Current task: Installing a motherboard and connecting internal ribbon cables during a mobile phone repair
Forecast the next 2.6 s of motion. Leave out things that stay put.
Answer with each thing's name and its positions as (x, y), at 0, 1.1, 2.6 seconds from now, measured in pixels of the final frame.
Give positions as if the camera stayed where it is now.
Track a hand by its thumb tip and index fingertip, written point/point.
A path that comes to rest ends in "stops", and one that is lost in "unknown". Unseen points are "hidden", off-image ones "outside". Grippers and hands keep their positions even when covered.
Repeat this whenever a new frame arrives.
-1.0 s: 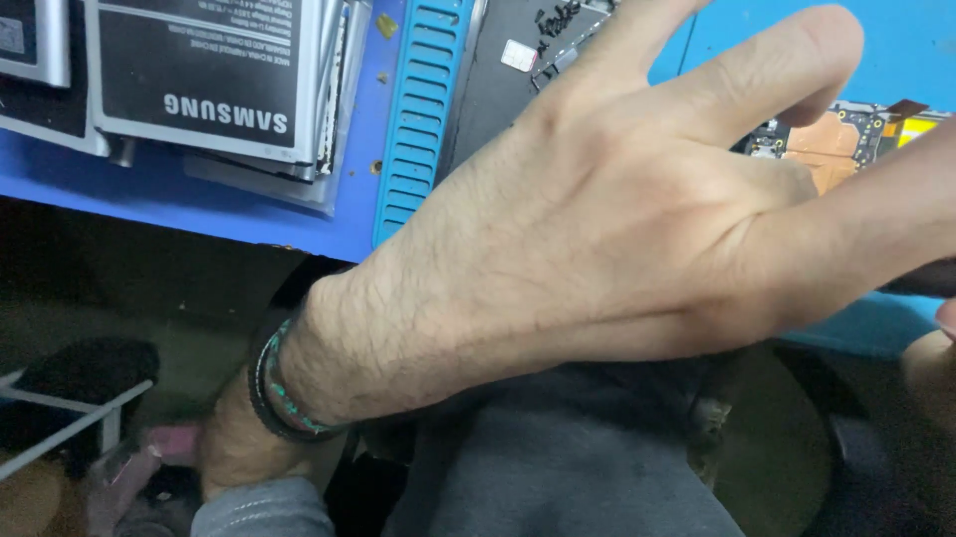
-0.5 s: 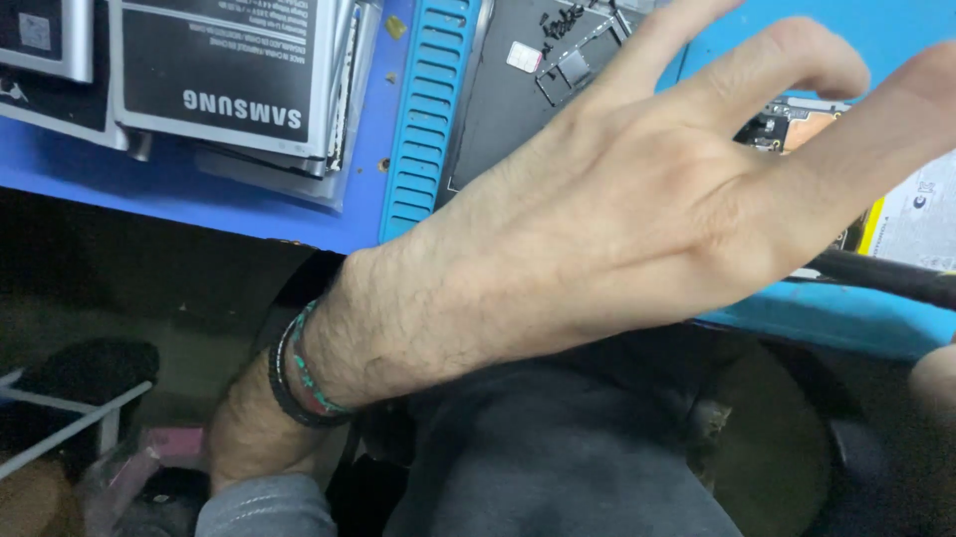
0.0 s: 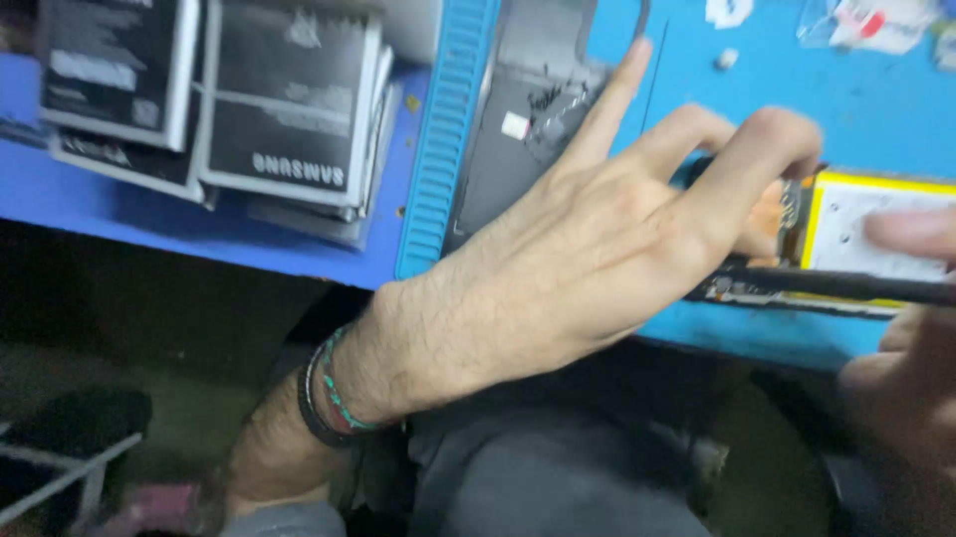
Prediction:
left hand: (701, 212)/(796, 172) (616, 234)/(776, 185) (656, 234)/(782, 176)
right hand: (932, 316)/(899, 238) (771, 309)/outside (789, 298)/(915, 281)

